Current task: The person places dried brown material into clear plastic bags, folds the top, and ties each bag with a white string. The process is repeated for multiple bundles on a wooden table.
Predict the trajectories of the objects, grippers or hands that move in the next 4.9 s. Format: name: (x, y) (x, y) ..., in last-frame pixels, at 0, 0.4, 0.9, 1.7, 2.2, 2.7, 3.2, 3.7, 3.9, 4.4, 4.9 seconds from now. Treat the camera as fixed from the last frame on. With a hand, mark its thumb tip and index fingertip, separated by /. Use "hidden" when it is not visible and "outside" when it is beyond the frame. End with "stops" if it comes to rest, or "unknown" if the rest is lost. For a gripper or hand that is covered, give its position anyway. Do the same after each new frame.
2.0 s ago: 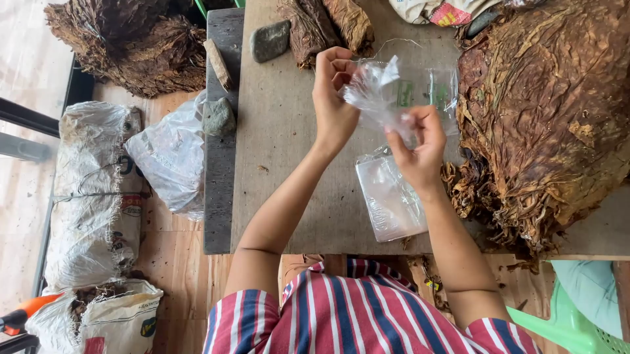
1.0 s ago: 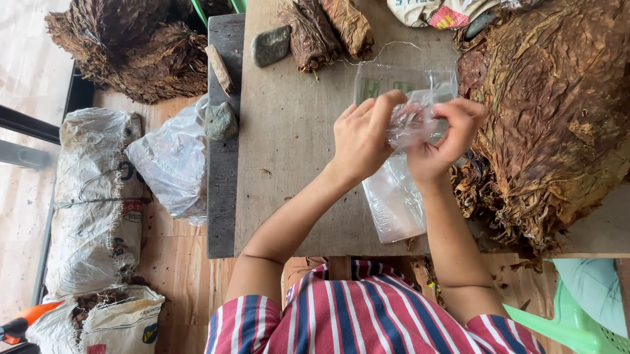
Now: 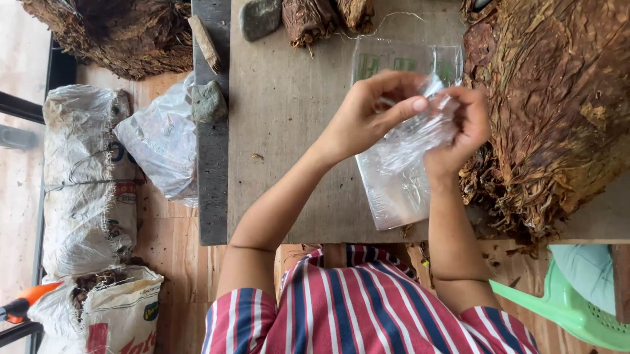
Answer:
clear plastic bag: (421, 126) (427, 118) (416, 69) (415, 57) (393, 62) (406, 82) (374, 79) (345, 113) (357, 93) (369, 93) (390, 88)
left hand: (425, 109)/(431, 87) (421, 107)/(428, 75) (349, 30)/(327, 57) (341, 41)/(350, 35) (304, 34)/(308, 44) (385, 92)/(386, 31) (348, 75)/(357, 43) (300, 106)/(320, 65) (282, 107)/(293, 66) (324, 92)/(337, 76) (367, 118)/(379, 112)
right hand: (440, 95)/(442, 97) (445, 86)/(449, 92) (497, 99)/(496, 84) (448, 99)/(451, 101) (476, 100)/(478, 97) (411, 106)/(432, 86) (393, 120)/(378, 122) (455, 76)/(382, 66) (433, 70)/(419, 65) (422, 96)/(432, 77) (425, 102)/(411, 99)

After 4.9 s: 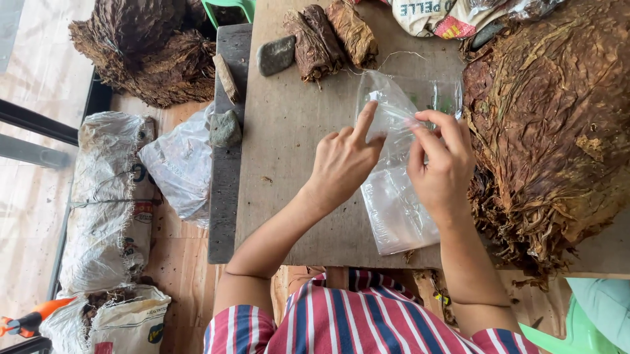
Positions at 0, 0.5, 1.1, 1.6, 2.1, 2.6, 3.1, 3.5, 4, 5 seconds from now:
clear plastic bag: (389, 118) (457, 146) (452, 146) (399, 121) (371, 133) (324, 172) (394, 143) (414, 151) (465, 75) (493, 160)
left hand: (369, 145)/(380, 139) (339, 106)/(339, 84) (350, 118)/(355, 121) (317, 103)/(312, 71) (351, 130)/(366, 109) (284, 182)/(273, 138) (334, 141)/(353, 103) (357, 151)/(400, 139) (383, 130)/(431, 105) (430, 154)/(431, 150)
right hand: (422, 131)/(408, 128) (459, 146)/(485, 108) (502, 153)/(546, 108) (486, 146)/(482, 124) (390, 155)/(382, 123) (396, 137)/(377, 111) (458, 108)/(492, 83) (427, 160)/(421, 149) (457, 129)/(463, 105) (534, 171)/(557, 126)

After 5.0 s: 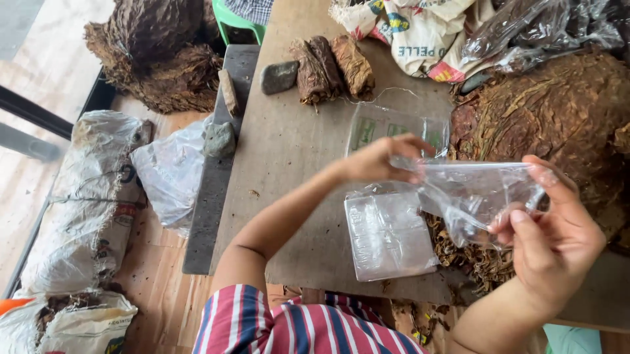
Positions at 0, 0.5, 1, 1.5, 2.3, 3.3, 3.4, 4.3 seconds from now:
clear plastic bag: (477, 195) (488, 178) (403, 153) (361, 135) (363, 108) (361, 123) (364, 116) (398, 152)
golden-brown dried leaf bundle: (352, 66) (353, 53) (298, 58) (288, 119) (318, 134) (352, 124) (356, 119) (414, 148)
left hand: (419, 184)/(420, 179) (376, 86)/(381, 79) (275, 69)/(263, 73) (243, 137)/(245, 118) (286, 136)/(290, 131) (312, 150)/(292, 130) (314, 150)/(302, 130) (318, 160)/(321, 153)
right hand: (514, 208)/(536, 168) (516, 197)/(543, 166) (413, 148)/(419, 119) (346, 137)/(358, 148) (338, 161)/(313, 123) (314, 191)/(288, 177) (310, 205)/(301, 173) (442, 123)/(431, 125)

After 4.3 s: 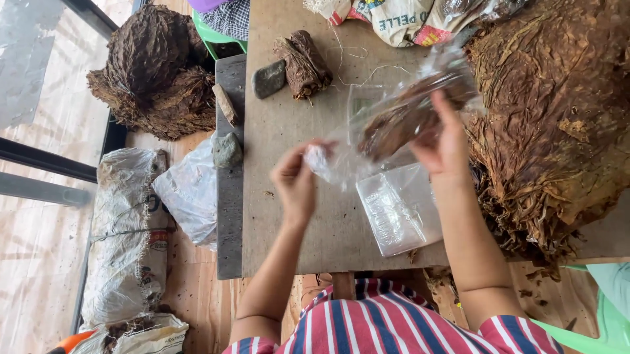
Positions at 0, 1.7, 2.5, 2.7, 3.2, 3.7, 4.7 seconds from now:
clear plastic bag: (399, 123) (371, 93) (353, 83) (377, 78) (356, 77) (357, 86) (368, 137)
golden-brown dried leaf bundle: (413, 116) (353, 134) (352, 118) (374, 110) (361, 102) (353, 114) (358, 165)
left hand: (323, 148)/(324, 140) (356, 120)/(359, 115) (344, 54)/(358, 59) (309, 78)/(345, 37) (368, 83)/(364, 74) (358, 69)/(365, 85) (390, 146)/(395, 162)

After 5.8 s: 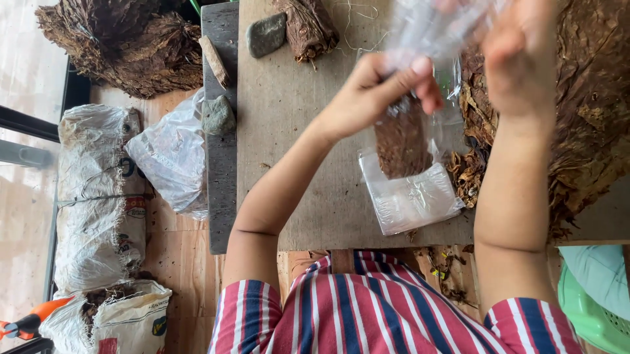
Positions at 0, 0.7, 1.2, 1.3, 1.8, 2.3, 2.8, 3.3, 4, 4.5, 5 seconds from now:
clear plastic bag: (413, 88) (385, 90) (387, 84) (409, 83) (406, 126) (394, 139) (445, 96) (453, 67) (441, 81) (434, 82) (420, 73)
golden-brown dried leaf bundle: (402, 133) (379, 126) (381, 117) (376, 125) (400, 154) (378, 161) (430, 119) (421, 94) (423, 90) (422, 90) (380, 118)
left hand: (425, 69)/(428, 99) (404, 62)/(407, 77) (402, 71)/(419, 70) (412, 102)/(416, 100) (415, 106)/(422, 109) (427, 157)/(438, 156) (400, 124)/(410, 102) (418, 121)/(417, 85) (344, 73)/(347, 70) (348, 119)/(346, 94) (370, 154)/(373, 134)

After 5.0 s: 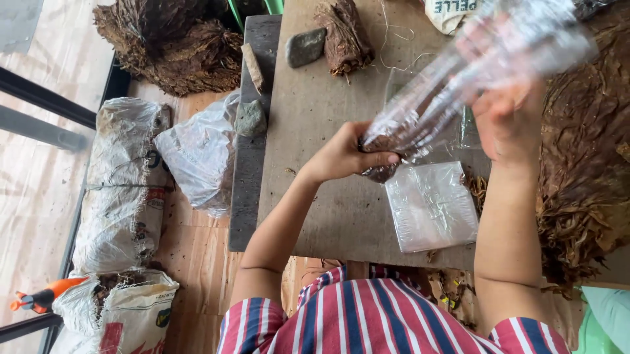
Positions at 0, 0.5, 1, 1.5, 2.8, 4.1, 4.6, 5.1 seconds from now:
clear plastic bag: (453, 93) (453, 100) (414, 128) (404, 169) (355, 215) (524, 47) (419, 126) (424, 148)
golden-brown dried leaf bundle: (408, 133) (417, 136) (407, 160) (395, 188) (348, 219) (534, 48) (418, 133) (422, 158)
left hand: (396, 166)/(400, 147) (403, 168)/(397, 158) (423, 174)/(437, 122) (453, 161)/(451, 155) (418, 209)/(413, 221) (445, 64)/(448, 54) (428, 96)/(428, 93) (448, 113)/(440, 112)
right hand: (490, 103)/(491, 23) (442, 92)/(428, 84) (396, 132)/(393, 126) (421, 141)/(415, 112) (423, 203)/(443, 196) (437, 82)/(426, 112) (435, 98)/(441, 85) (450, 110)/(455, 95)

